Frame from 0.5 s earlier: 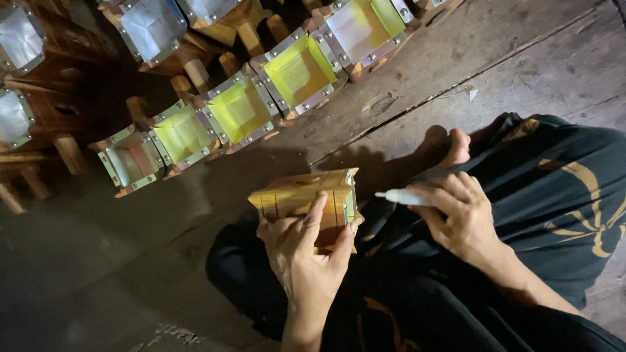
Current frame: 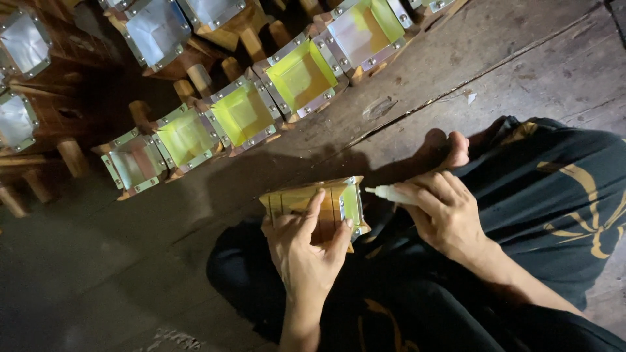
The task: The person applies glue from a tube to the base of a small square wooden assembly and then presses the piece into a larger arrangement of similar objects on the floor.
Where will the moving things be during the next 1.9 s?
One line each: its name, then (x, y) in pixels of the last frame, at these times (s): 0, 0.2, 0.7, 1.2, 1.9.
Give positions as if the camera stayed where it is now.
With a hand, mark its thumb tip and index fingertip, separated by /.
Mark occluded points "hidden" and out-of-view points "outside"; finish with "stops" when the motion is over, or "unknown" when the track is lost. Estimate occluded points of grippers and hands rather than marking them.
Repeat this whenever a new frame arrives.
left hand: (348, 222)/(322, 194) (352, 223)/(329, 194) (354, 226)/(330, 193) (356, 227)/(333, 193) (355, 224)/(337, 194)
right hand: (402, 199)/(395, 188) (400, 194)/(393, 183) (396, 189)/(384, 182) stops

